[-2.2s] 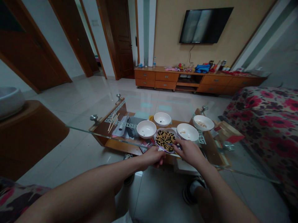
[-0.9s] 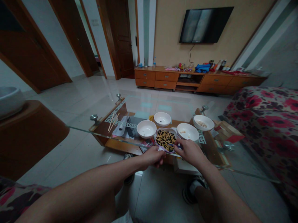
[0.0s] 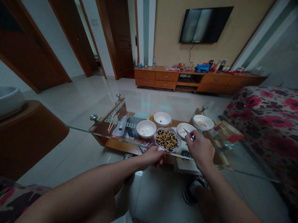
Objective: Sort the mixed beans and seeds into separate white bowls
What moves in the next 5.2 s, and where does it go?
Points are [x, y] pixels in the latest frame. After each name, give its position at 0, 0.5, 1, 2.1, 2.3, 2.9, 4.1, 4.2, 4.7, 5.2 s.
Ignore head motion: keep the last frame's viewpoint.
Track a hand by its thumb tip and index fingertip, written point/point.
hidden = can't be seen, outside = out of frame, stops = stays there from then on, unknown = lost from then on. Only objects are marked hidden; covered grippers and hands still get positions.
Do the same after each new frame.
small purple tweezers: [188, 133] [189, 134] [176, 141] [173, 146] [173, 146] [173, 146] [192, 135] [194, 136] [186, 137] [174, 139]
right hand: [188, 135]/[190, 137] [189, 135]/[191, 137] [176, 141]/[177, 143] [171, 146]/[170, 147] [171, 146]/[171, 147] [171, 146]/[171, 147] [193, 137]/[194, 139] [194, 137]/[195, 139] [185, 138]/[186, 139] [173, 140]/[173, 140]

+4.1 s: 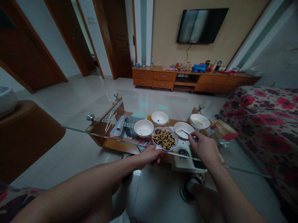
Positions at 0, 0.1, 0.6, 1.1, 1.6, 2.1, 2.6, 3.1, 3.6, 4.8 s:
small purple tweezers: [188, 134] [190, 134] [183, 136] [171, 138] [168, 137] [167, 137] [167, 137] [172, 137] [186, 130] [168, 137]
right hand: [189, 135]/[190, 137] [190, 135]/[192, 138] [181, 136]/[183, 137] [170, 139]/[170, 139] [167, 138]/[167, 138] [167, 138]/[167, 138] [167, 138]/[166, 138] [171, 137]/[170, 137] [187, 133]/[188, 134] [167, 138]/[167, 138]

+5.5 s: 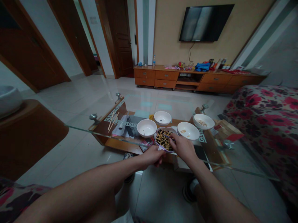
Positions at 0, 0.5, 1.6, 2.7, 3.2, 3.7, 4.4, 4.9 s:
small purple tweezers: [170, 138] [171, 138] [170, 138] [169, 136] [161, 134] [163, 136] [166, 141] [165, 142]
right hand: [171, 139]/[170, 138] [170, 139]/[170, 139] [170, 139]/[169, 138] [169, 137]/[168, 135] [162, 136]/[161, 133] [164, 136]/[162, 134] [168, 143]/[167, 142] [166, 144]/[165, 144]

